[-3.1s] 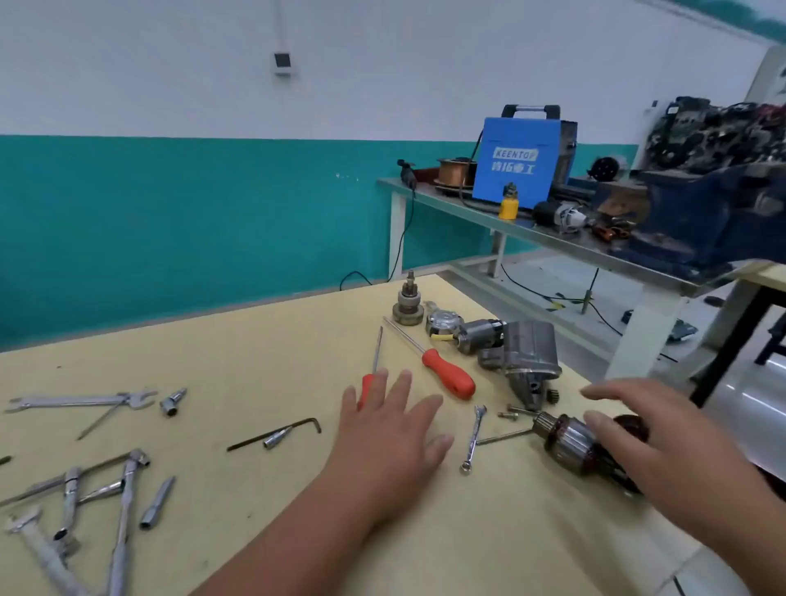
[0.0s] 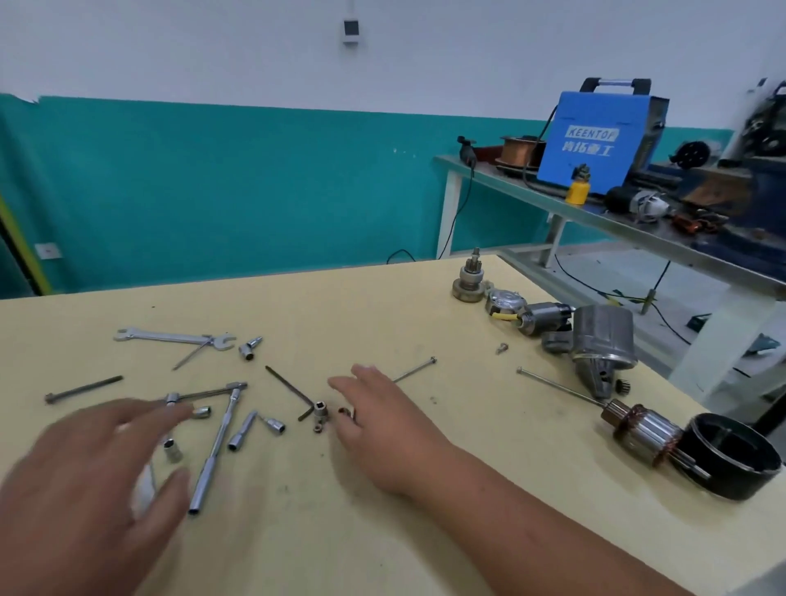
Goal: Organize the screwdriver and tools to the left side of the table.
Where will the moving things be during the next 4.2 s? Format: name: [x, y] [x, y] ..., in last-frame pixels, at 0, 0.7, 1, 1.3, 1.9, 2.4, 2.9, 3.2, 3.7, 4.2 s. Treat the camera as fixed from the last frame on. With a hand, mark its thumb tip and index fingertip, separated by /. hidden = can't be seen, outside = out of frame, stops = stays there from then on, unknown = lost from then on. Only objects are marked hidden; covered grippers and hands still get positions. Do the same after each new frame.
small combination wrench: [537, 417] [537, 417] [343, 366] [299, 358] [255, 361] stops
copper-wound armature: [647, 435] [647, 435] [647, 435] [647, 435] [647, 435] [592, 426] [402, 382] [348, 383] stops
black cylindrical motor casing: [727, 456] [727, 456] [727, 456] [727, 456] [727, 456] [651, 445] [448, 387] [404, 426] stops
grey cast starter housing: [601, 344] [601, 344] [601, 344] [601, 344] [601, 344] [601, 344] [601, 344] [601, 344] [564, 335] [480, 324]
long through bolt: hidden [408, 366] [434, 386] [459, 405] [350, 495] hidden hidden hidden hidden hidden
long through bolt: [559, 387] [559, 387] [559, 387] [584, 397] [446, 428] [469, 454] [405, 423] [355, 445] stops
black rubber seal piece: hidden hidden hidden hidden hidden hidden [621, 423] [621, 423] [601, 424] hidden
long chrome socket handle: [216, 449] [216, 449] [216, 449] [220, 435] [226, 412] [214, 426] [204, 437] [199, 443] stops

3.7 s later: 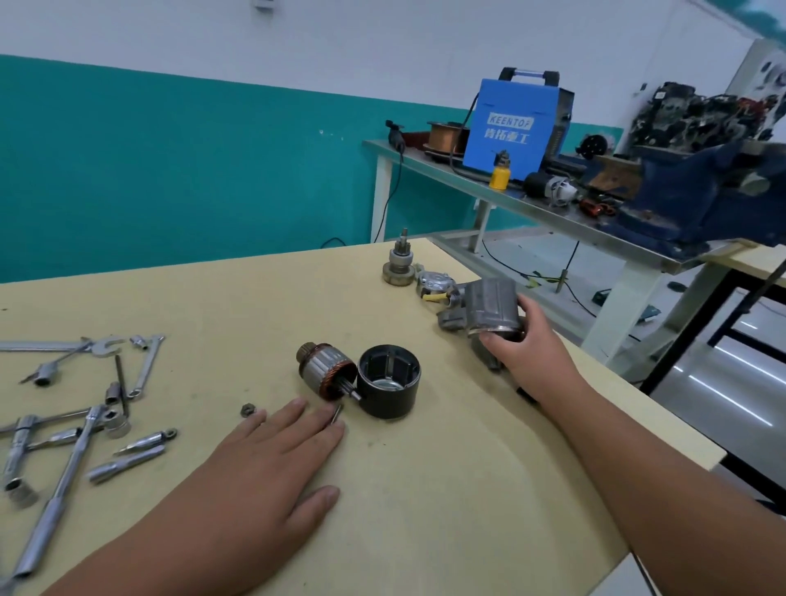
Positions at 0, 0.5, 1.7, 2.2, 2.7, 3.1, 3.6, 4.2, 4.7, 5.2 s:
grey cast starter housing: [490, 312] [409, 306] [307, 317] stops
pinion drive gear assembly: [400, 261] [400, 261] [400, 261] [384, 267] [373, 311] [372, 332] [368, 324] stops
cylindrical solenoid with black cap: [469, 299] [469, 299] [469, 299] [469, 299] [439, 374] [429, 411] [372, 418] stops
round brush holder with yellow lead: [435, 285] [435, 285] [435, 285] [435, 285] [412, 348] [405, 373] [403, 366] stops
long through bolt: hidden hidden hidden hidden [245, 477] [189, 522] stops
black rubber seal piece: [526, 396] hidden [351, 386] stops
chrome socket extension: [126, 463] [126, 463] [126, 463] [126, 463] [126, 463] [126, 463] [126, 463] [126, 463] [128, 459] [91, 462]
chrome bit socket: [141, 444] [141, 444] [141, 444] [141, 444] [141, 444] [141, 444] [141, 444] [141, 444] [146, 440] [112, 414]
right hand: [478, 330]/[506, 290] [396, 333]/[424, 283] [405, 263]/[412, 244] [371, 266]/[381, 257] [354, 306]/[367, 299] [357, 323]/[376, 305] [417, 380]/[410, 362] [379, 350]/[367, 345] [354, 356]/[340, 362] [353, 364]/[335, 361]

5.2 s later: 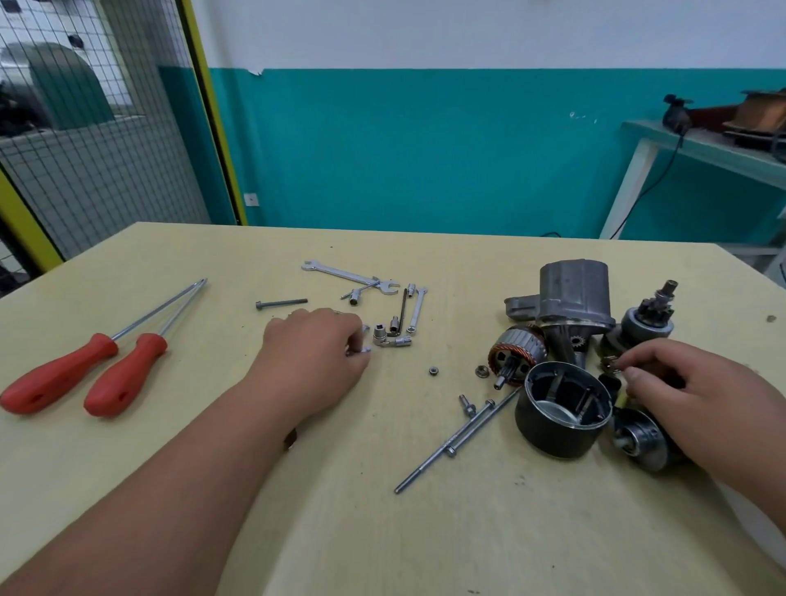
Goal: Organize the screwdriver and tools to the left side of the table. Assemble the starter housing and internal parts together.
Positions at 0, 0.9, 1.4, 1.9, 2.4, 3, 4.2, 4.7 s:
grey cast starter housing: [572, 302] [572, 302] [572, 302] [572, 302] [572, 302] [593, 304] [457, 324] [486, 377]
cylindrical solenoid with black cap: [646, 437] [646, 437] [664, 435] [737, 366] outside outside hidden [754, 476]
chrome socket extension: [384, 371] [346, 360] stops
left hand: [366, 342]/[350, 350] [258, 295]/[275, 304] [452, 385]/[463, 398] [401, 357]/[416, 366] [411, 358]/[427, 367] [624, 342]/[620, 256] [482, 348]/[455, 233] [421, 282]/[460, 277]
right hand: [630, 367]/[610, 357] [629, 374]/[615, 362] [660, 478]/[620, 405] [738, 369]/[700, 324] outside/[734, 306] outside/[756, 313] [600, 389]/[611, 305] [559, 359]/[492, 381]

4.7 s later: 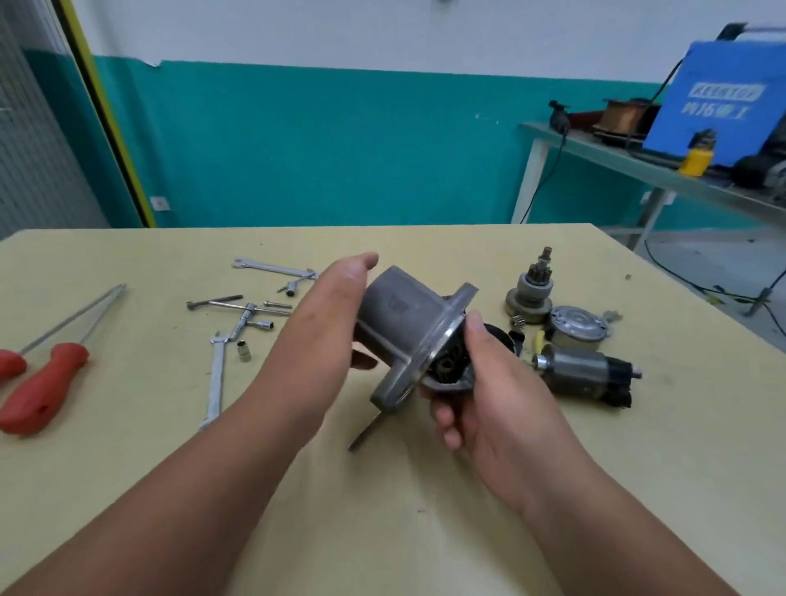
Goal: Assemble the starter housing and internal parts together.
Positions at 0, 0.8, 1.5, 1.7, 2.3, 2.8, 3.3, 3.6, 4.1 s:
grey cast starter housing: [415, 334] [402, 327] [438, 278] [494, 244] [486, 252] [494, 244] [391, 278] [313, 272] [303, 274]
small planet gear: hidden hidden [372, 347] [364, 359] [365, 398] stops
small planet gear: hidden hidden [372, 375] [360, 381] [365, 418] stops
left hand: [353, 258]/[386, 254] [355, 316]/[392, 321] [329, 283]/[399, 295] [349, 285]/[404, 303] [341, 288]/[401, 317] [282, 273]/[332, 283] [418, 333]/[394, 250] [311, 248]/[326, 242] [286, 254]/[310, 248]
right hand: [470, 313]/[421, 339] [467, 206]/[459, 238] [453, 260]/[468, 241] [526, 230]/[544, 216] [511, 238]/[529, 221] [528, 234]/[544, 216] [431, 273]/[422, 262] [432, 301]/[422, 267] [576, 365]/[581, 366]

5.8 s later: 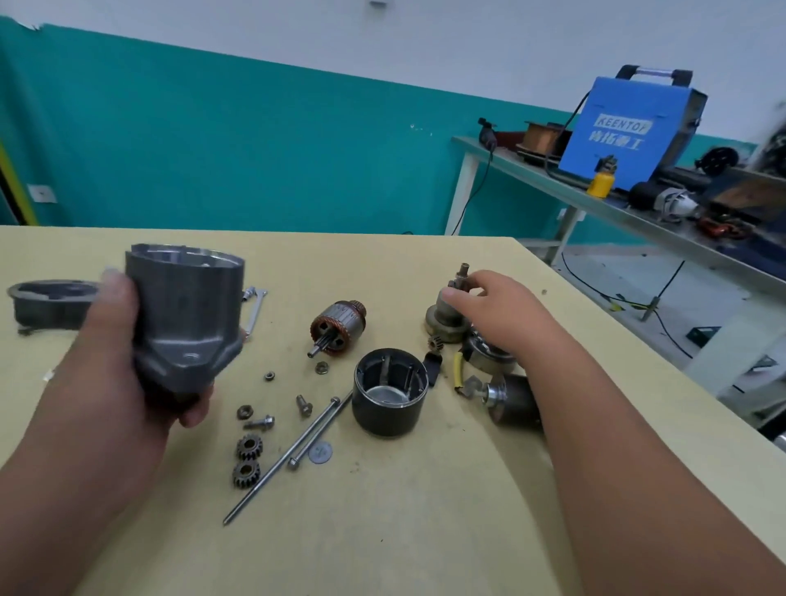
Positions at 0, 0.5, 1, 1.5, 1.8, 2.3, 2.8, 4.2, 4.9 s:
black cylindrical motor casing: [389, 391] [389, 391] [403, 367] [407, 393] [386, 403] stops
grey cast starter housing: [178, 320] [197, 318] [118, 295] [135, 296] [139, 296] [147, 297] [144, 298] [151, 304] [155, 305]
left hand: [128, 281]/[201, 301] [170, 291]/[199, 285] [93, 250]/[119, 259] [103, 257]/[138, 268] [101, 257]/[139, 268] [126, 282]/[174, 293] [99, 260]/[148, 280] [107, 265]/[162, 289] [103, 269]/[159, 295]
right hand: [447, 280]/[456, 283] [445, 264]/[456, 260] [388, 382]/[371, 326] [402, 423]/[367, 358] [365, 433]/[348, 366] [504, 308]/[493, 296] [476, 338]/[478, 315] [480, 326]/[468, 306] [533, 309]/[514, 305]

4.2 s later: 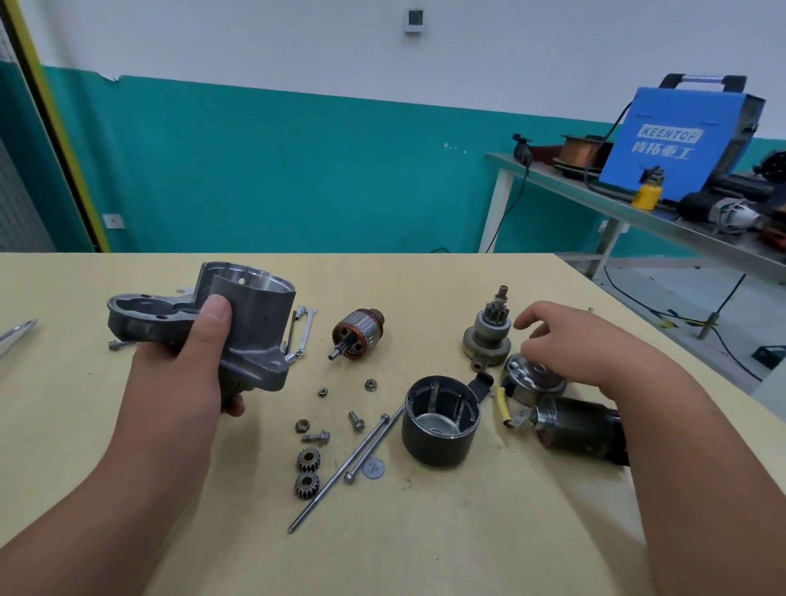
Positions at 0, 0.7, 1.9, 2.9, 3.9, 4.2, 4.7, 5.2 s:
grey cast starter housing: [233, 326] [232, 327] [252, 333] [335, 387] [328, 410] [328, 410] hidden hidden
pinion drive gear assembly: [490, 331] [490, 331] [490, 331] [494, 288] [305, 329] [314, 349] [327, 363] [307, 364]
pale plastic fork lever: [573, 361] [573, 361] [571, 313] hidden [408, 311] [411, 293] [349, 338] [354, 333]
left hand: [200, 293]/[238, 311] [194, 296]/[231, 316] [218, 305]/[255, 333] [349, 411]/[337, 318] [333, 384]/[307, 301] [343, 396]/[319, 311] [358, 410]/[337, 317] [362, 415]/[350, 321]
right hand: [526, 346]/[513, 325] [582, 328]/[560, 324] [565, 318]/[552, 299] [484, 279]/[494, 272] [421, 302]/[409, 242] [447, 276]/[437, 263] [407, 322]/[385, 302] [369, 342]/[357, 328]

